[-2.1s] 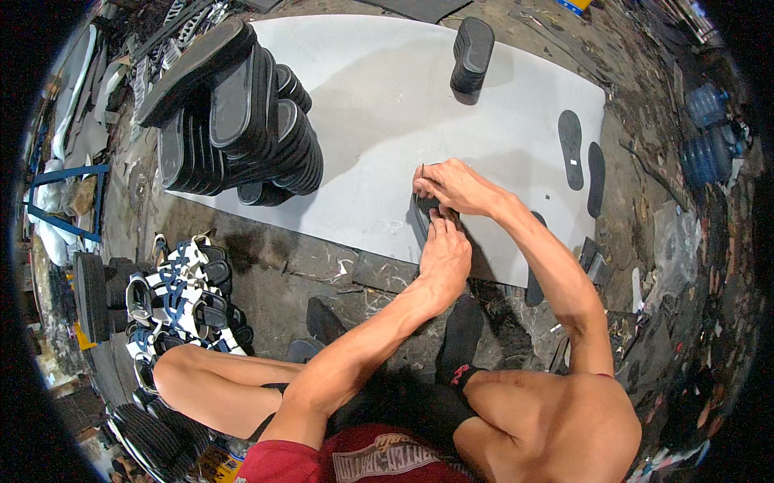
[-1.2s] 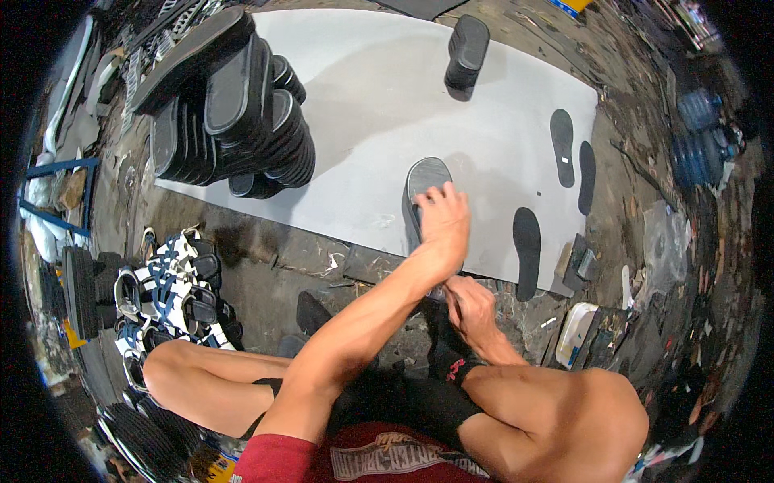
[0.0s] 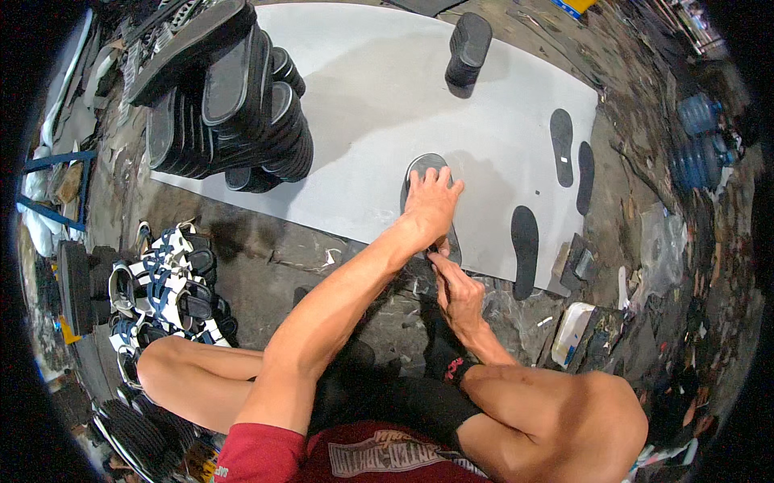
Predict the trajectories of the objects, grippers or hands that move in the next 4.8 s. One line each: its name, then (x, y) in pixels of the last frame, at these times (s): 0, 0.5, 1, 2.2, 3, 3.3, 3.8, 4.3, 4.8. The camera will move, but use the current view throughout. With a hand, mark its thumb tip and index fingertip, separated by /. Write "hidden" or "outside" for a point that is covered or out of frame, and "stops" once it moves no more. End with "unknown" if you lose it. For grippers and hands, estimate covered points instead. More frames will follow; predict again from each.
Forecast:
thin dark insole template with white sticker: (432, 213) (431, 214) (431, 208) (463, 194) (427, 216) (429, 211) (431, 215) (428, 210) (423, 205)
thick black sandal sole: (426, 214) (426, 214) (426, 214) (181, 34) (180, 41) stops
left hand: (437, 221)/(455, 187) (435, 254)/(455, 185) (442, 263)/(436, 194) (135, 84)/(133, 38) (427, 203)/(414, 164) (428, 199)/(417, 160) (428, 196)/(417, 156) (434, 244)/(439, 198) (446, 238)/(440, 219)
right hand: (435, 274)/(434, 261) (448, 290)/(444, 279) (484, 234)/(473, 232) (464, 243)/(471, 228) (420, 257)/(445, 228) (423, 253)/(449, 222) (434, 274)/(455, 251) (441, 271)/(455, 252) (423, 176)/(420, 185)

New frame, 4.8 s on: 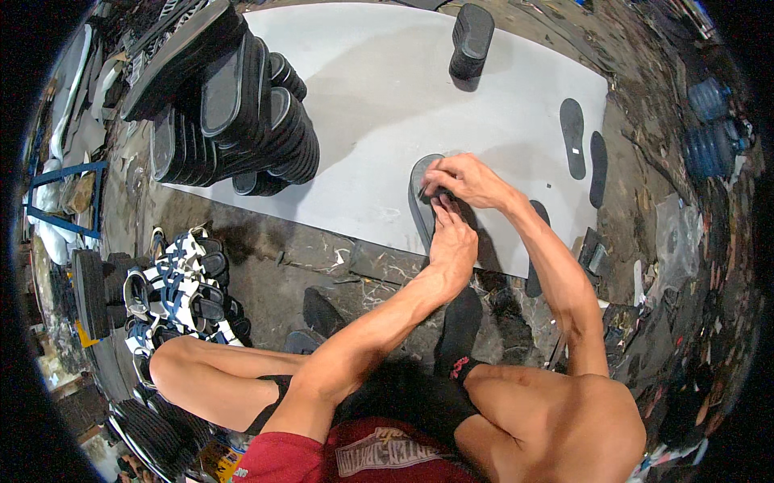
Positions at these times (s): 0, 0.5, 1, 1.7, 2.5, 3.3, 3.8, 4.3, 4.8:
thin dark insole template with white sticker: (433, 203) (430, 191) (437, 204) (441, 211) (444, 214) (443, 214) (442, 213) (451, 207) (457, 201)
left hand: (457, 235)/(451, 216) (453, 239)/(448, 210) (445, 251)/(448, 202) (439, 213)/(449, 186) (438, 234)/(455, 185) (438, 233)/(453, 184) (437, 231)/(450, 184) (473, 272)/(418, 229) (465, 264)/(411, 221)
right hand: (431, 173)/(429, 182) (420, 156)/(422, 158) (469, 255)/(464, 243) (433, 245)/(428, 230) (465, 273)/(465, 269) (457, 273)/(455, 268) (486, 241)/(482, 238) (476, 227)/(487, 219) (464, 229)/(469, 223)

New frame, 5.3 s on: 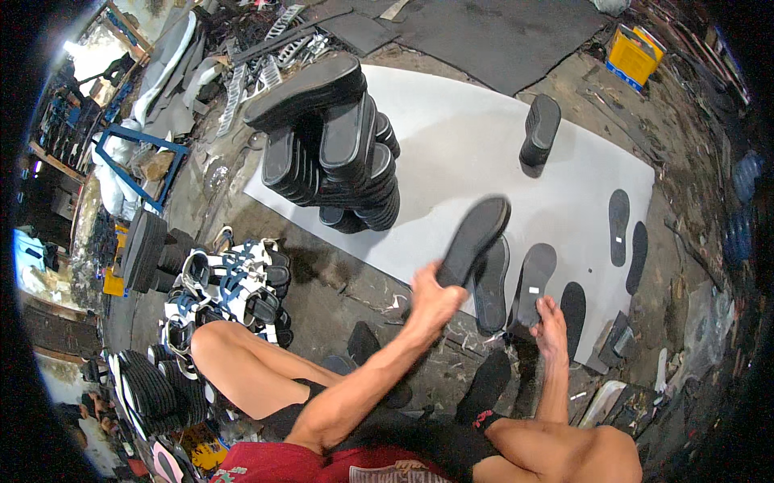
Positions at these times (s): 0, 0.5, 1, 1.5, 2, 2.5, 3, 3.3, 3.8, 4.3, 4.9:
thin dark insole template with white sticker: (535, 281) (517, 289) (482, 251) (454, 247) (488, 262) (469, 265) (471, 252) (456, 255) (450, 270) (491, 283) (489, 280)
thick black sandal sole: (473, 242) (288, 75) (286, 82) stops
small thin marking tool: hidden hidden (518, 313) hidden hidden hidden (496, 334) (481, 359) (496, 337) hidden hidden
left hand: (462, 293)/(450, 270) (238, 105)/(256, 76) (490, 265)/(499, 272) (462, 252)/(461, 257) (486, 272)/(488, 282) (464, 260)/(466, 277) (458, 252)/(473, 273) (457, 259)/(466, 277) (444, 272)/(466, 269) (476, 256)/(473, 234) (488, 261)/(485, 231)
right hand: (540, 298)/(540, 298) (519, 309)/(517, 306) (493, 306)/(493, 314) (477, 338)/(483, 321) (485, 340)/(488, 334) (525, 321)/(524, 333) (467, 345)/(477, 318) (462, 344)/(466, 334) (470, 344)/(487, 320) (478, 330)/(508, 307) (473, 326)/(504, 302)

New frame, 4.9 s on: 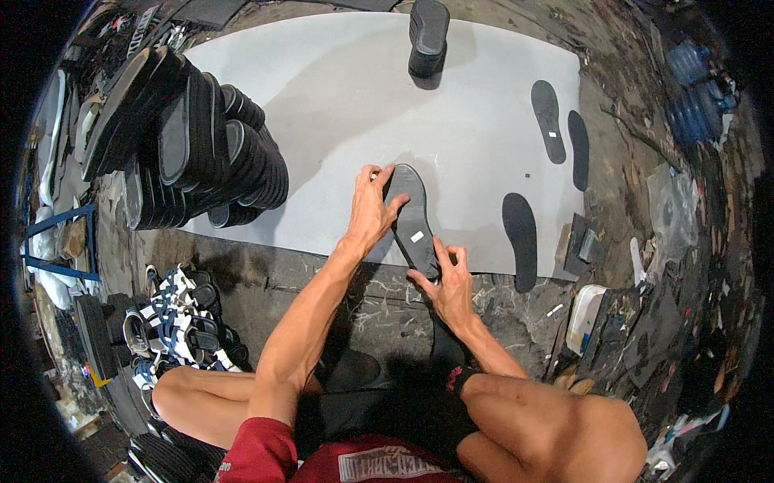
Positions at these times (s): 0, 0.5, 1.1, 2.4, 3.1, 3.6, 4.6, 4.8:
thin dark insole template with white sticker: (412, 220) (413, 221) (413, 221) (402, 212) (401, 208) (410, 214) (409, 207) (407, 208)
left hand: (405, 199)/(391, 167) (406, 198)/(395, 166) (407, 198)/(395, 165) (433, 256)/(424, 235) (429, 252)/(424, 221) (426, 256)/(420, 210) (421, 244)/(416, 208) (428, 247)/(417, 212)
right hand: (412, 274)/(438, 238) (410, 275)/(438, 239) (426, 280)/(443, 254) (391, 198)/(395, 201) (386, 188)/(390, 189) (432, 191)/(427, 179) (436, 146)/(426, 156) (389, 192)/(392, 194)

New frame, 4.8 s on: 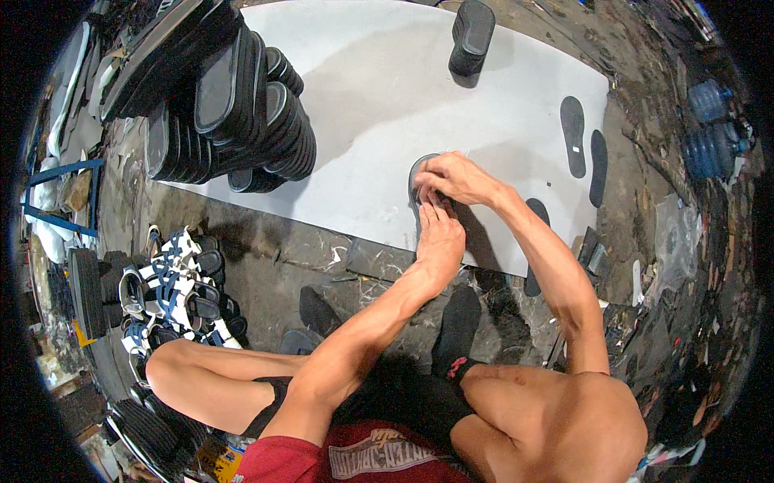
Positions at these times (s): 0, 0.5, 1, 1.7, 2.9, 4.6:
thin dark insole template with white sticker: (432, 198) (430, 187) (433, 201) (442, 208) (440, 213) (480, 213)
thick black sandal sole: (423, 209) (423, 209) (423, 209) (423, 209) (423, 209) (148, 12)
left hand: (446, 239)/(440, 204) (447, 236)/(441, 202) (441, 246)/(442, 201) (435, 213)/(442, 187) (446, 247)/(447, 185) (139, 86)/(129, 38)
right hand: (419, 179)/(419, 182) (414, 159)/(417, 157) (464, 230)/(462, 224) (428, 237)/(428, 222) (450, 269)/(448, 264) (486, 240)/(484, 232)

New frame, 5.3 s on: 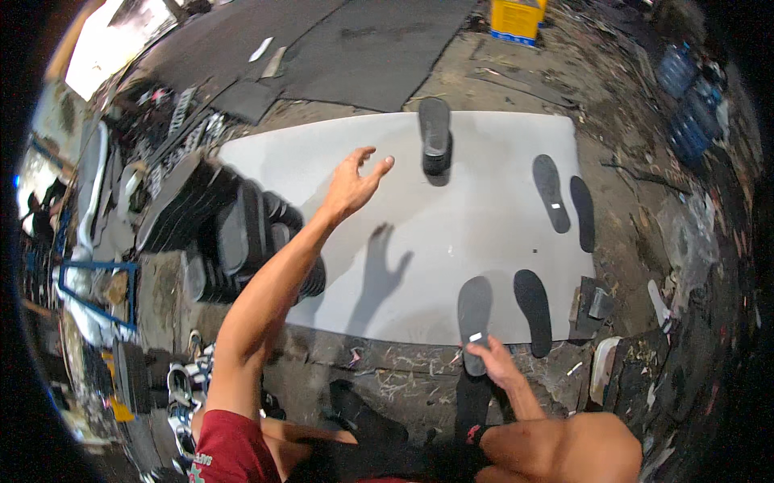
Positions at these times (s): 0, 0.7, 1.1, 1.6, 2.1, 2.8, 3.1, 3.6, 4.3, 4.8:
thin dark insole template with white sticker: (475, 322) (493, 325) (519, 323) (499, 299) (440, 295) (427, 298) (426, 296) (426, 299) (430, 304) (434, 305)
short stack of black sandal soles: (435, 135) (436, 133) (435, 233) (430, 288) (423, 300) (427, 305) stops
left hand: (380, 162)/(365, 153) (449, 150)/(440, 157) (433, 285)/(394, 233) (443, 330)/(395, 298) (440, 322)/(411, 312) (415, 281)/(393, 261) (413, 281)/(393, 259) (412, 277)/(394, 255) (410, 278)/(393, 257) (432, 318)/(426, 278)
right hand: (468, 346)/(465, 340) (501, 355)/(501, 340) (513, 356)/(505, 339) (497, 327)/(489, 310) (447, 326)/(466, 300) (430, 331)/(454, 299) (429, 331)/(452, 298) (436, 328)/(455, 299) (449, 362)/(464, 332) (448, 362)/(464, 333)

